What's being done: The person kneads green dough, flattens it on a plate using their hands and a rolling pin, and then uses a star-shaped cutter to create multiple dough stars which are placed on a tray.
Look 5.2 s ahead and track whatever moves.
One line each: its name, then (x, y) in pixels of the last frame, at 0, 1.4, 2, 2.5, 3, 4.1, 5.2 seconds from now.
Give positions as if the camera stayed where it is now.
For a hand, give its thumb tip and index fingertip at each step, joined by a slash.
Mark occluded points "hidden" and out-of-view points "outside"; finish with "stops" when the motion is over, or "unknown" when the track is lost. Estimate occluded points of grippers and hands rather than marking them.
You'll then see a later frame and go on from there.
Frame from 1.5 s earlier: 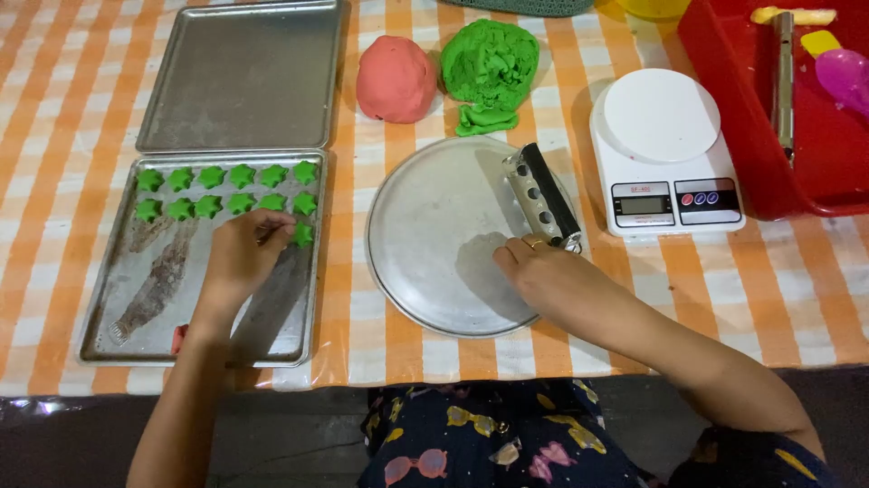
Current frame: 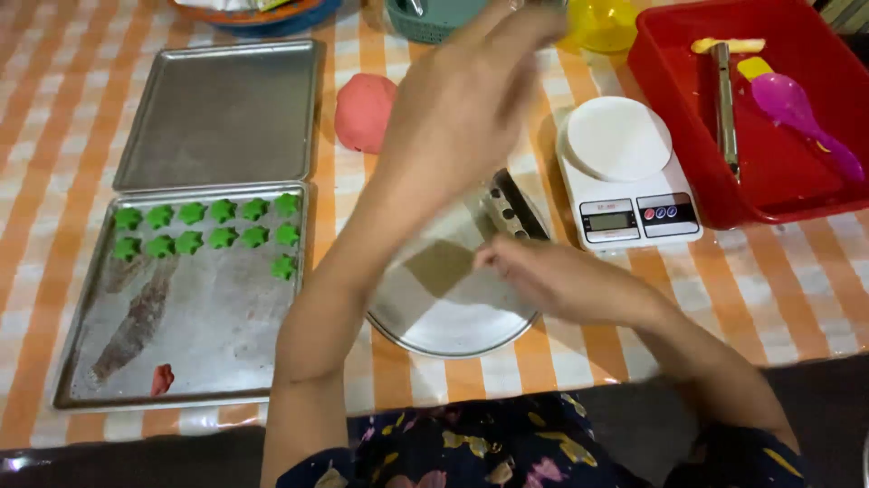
metal multi-star cutter: (513, 210) (533, 163) (532, 133) stops
white plastic spatula: hidden hidden hidden (687, 85) (687, 85) (697, 100) (489, 91)
metal rolling pin: (726, 111) (726, 111) (726, 111) (740, 88) (737, 71) (773, 97) (773, 97)
left hand: (485, 77)/(518, 49) (438, 141)/(437, 139) (477, 150)/(447, 80) (433, 141)/(443, 106) (460, 143)/(463, 83) (439, 126)/(445, 94) (427, 103)/(433, 107)
right hand: (513, 274)/(488, 273) (553, 138)/(553, 117) (719, 122)/(704, 128) (743, 142)/(718, 146) (733, 131)/(715, 161) (724, 148)/(722, 157) (534, 165)/(511, 111)

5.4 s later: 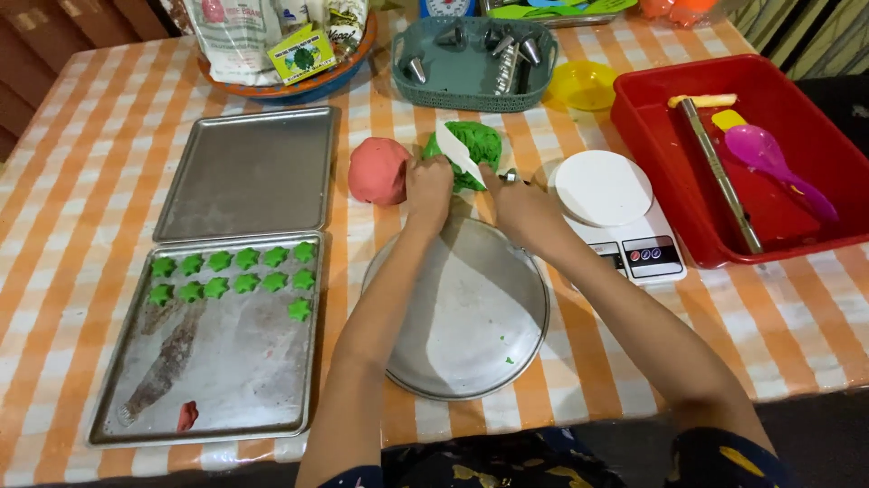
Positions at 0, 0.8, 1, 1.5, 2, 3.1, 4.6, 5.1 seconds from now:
white plastic spatula: (467, 160) (444, 158) (443, 158) (446, 159) (461, 192) (681, 173) stops
small lump of green dough: hidden hidden hidden hidden hidden (489, 134) (625, 160) (606, 178)
left hand: (431, 166)/(438, 171) (431, 177)/(438, 178) (431, 175)/(437, 177) (436, 183)/(442, 181) (435, 191)/(437, 177) (527, 134)/(513, 129) (647, 185)/(643, 151) (563, 148)/(571, 101)
right hand: (510, 213)/(489, 175) (481, 201)/(465, 172) (482, 206)/(469, 189) (488, 207)/(471, 179) (504, 221)/(485, 203) (635, 249)/(642, 194) (658, 231)/(652, 195) (608, 197)/(617, 157)

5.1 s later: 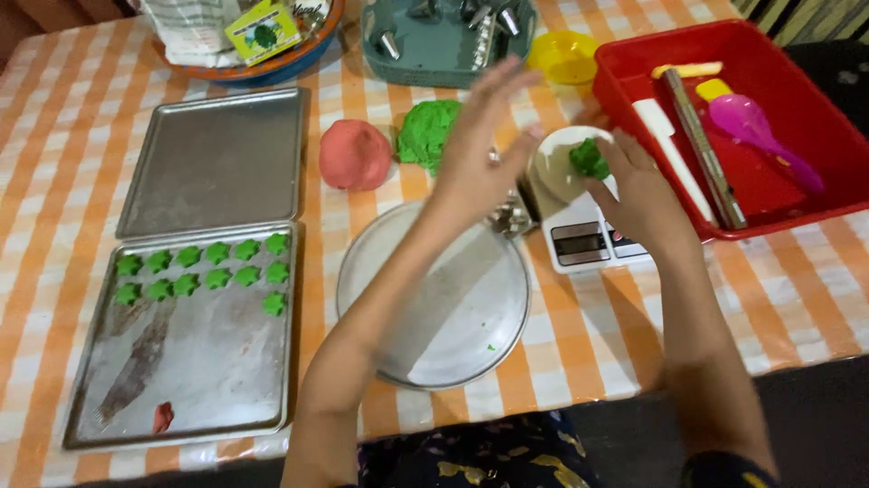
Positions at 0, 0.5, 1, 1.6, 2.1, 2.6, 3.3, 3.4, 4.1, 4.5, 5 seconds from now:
small lump of green dough: (588, 159) (533, 223) (466, 303) (400, 204) (407, 236) (414, 243) (414, 230) (415, 228) (415, 222) (407, 221) (386, 259)
left hand: (537, 131)/(543, 79) (304, 149)/(301, 123) (364, 172)/(388, 145) (363, 132)/(391, 140) (347, 153)/(443, 129) (362, 155)/(422, 117) (399, 136)/(417, 195) (391, 144)/(415, 194) (453, 242)/(425, 178) (411, 193)/(407, 191) (335, 149)/(408, 137)
right hand: (590, 180)/(599, 136) (524, 217)/(526, 230) (455, 271)/(458, 294) (430, 239)/(402, 189) (445, 200)/(431, 246) (426, 161)/(434, 215) (452, 131)/(404, 128) (441, 126)/(391, 110) (449, 198)/(449, 218) (499, 163)/(429, 180) (444, 202)/(451, 249)

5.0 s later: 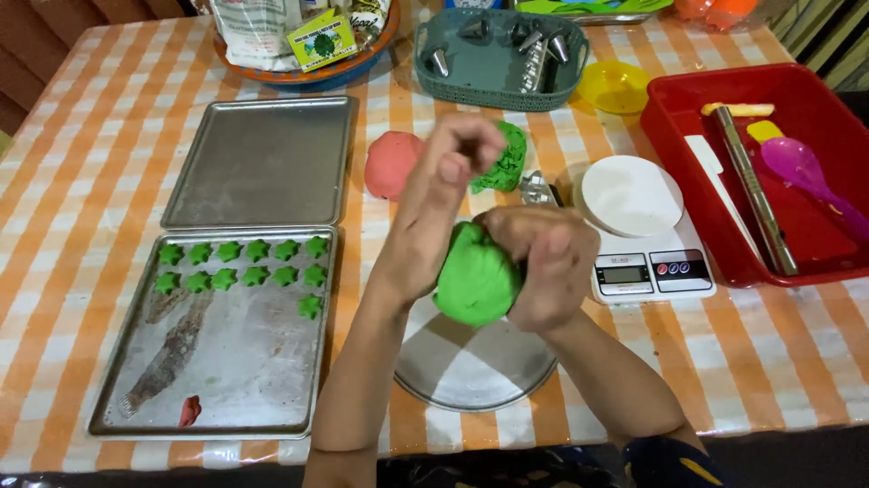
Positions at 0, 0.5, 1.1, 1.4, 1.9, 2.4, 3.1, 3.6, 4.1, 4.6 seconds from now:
small lump of green dough: (477, 277) (507, 264) (510, 229) (506, 262) (488, 283) (525, 235) (528, 254) (489, 236) (528, 245) (506, 244)
left hand: (453, 164)/(505, 157) (460, 196)/(502, 195) (473, 172)/(490, 198) (471, 171)/(511, 191) (450, 196)/(500, 156) (525, 214)/(506, 202) (511, 246)/(526, 209) (482, 274)/(475, 147) (546, 224)/(538, 169) (477, 214)/(453, 142)
right hand: (553, 225)/(533, 272) (564, 197)/(528, 241) (565, 225)/(505, 202) (597, 201)/(509, 248) (520, 226)/(482, 255) (629, 185)/(534, 171) (543, 170)/(541, 240) (539, 181)/(490, 202) (575, 132)/(554, 203) (536, 179)/(511, 211)

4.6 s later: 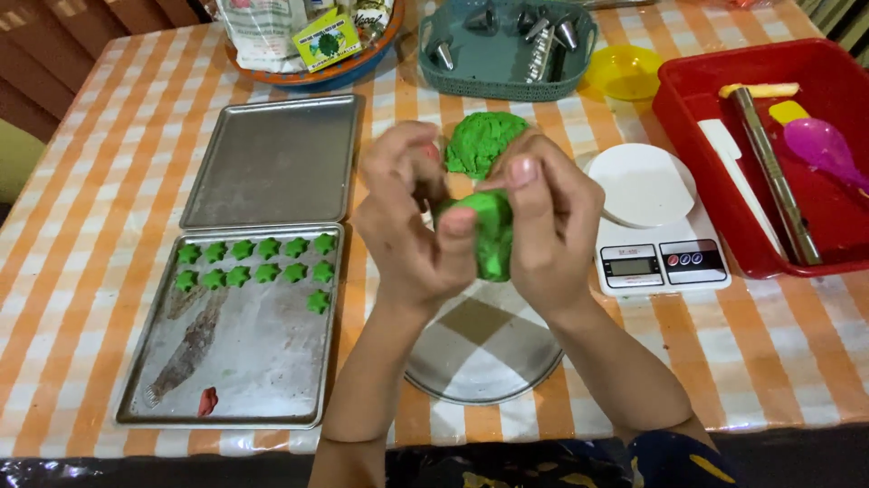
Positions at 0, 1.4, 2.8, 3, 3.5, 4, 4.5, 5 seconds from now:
small lump of green dough: (486, 233) (491, 203) (485, 245) (481, 252) (494, 212) (493, 222) (491, 222) (491, 238)
left hand: (450, 204)/(433, 134) (443, 171)/(466, 160) (430, 165)/(476, 209) (441, 150)/(475, 206) (514, 203)/(486, 191) (449, 175)/(464, 198) (457, 176)/(462, 195) (454, 170)/(463, 217)
right hand: (512, 167)/(494, 200) (566, 169)/(514, 166) (556, 132)/(496, 213) (515, 121)/(479, 214) (575, 134)/(515, 174) (555, 184)/(509, 184) (538, 172)/(509, 188) (560, 141)/(515, 198)

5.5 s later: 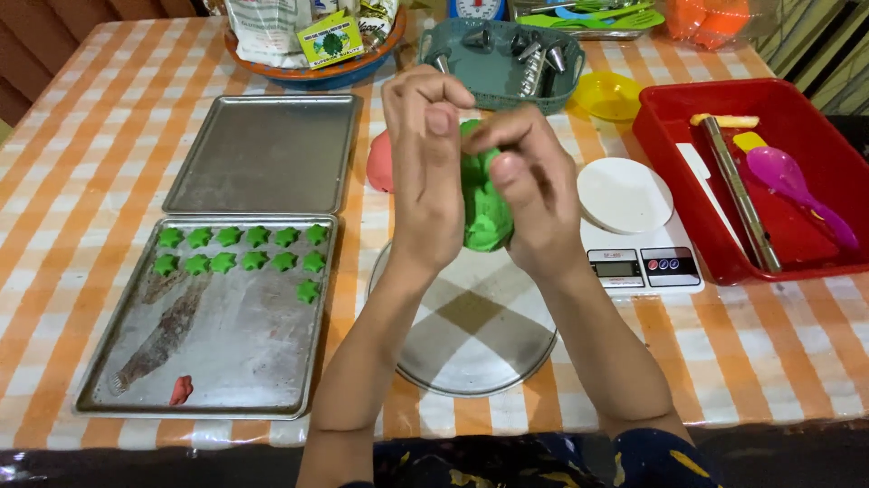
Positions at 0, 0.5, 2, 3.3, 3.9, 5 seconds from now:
small lump of green dough: (485, 203) (527, 194) (531, 162) (493, 185) (498, 188) (494, 195)
left hand: (439, 120)/(476, 116) (550, 188)/(502, 170) (556, 188)/(529, 121) (483, 114)/(497, 152) (471, 105)/(494, 151) (538, 216)/(503, 115)
right hand: (504, 157)/(488, 147) (634, 105)/(536, 156) (627, 92)/(544, 135) (550, 102)/(507, 129) (568, 122)/(510, 140) (548, 128)/(528, 176)

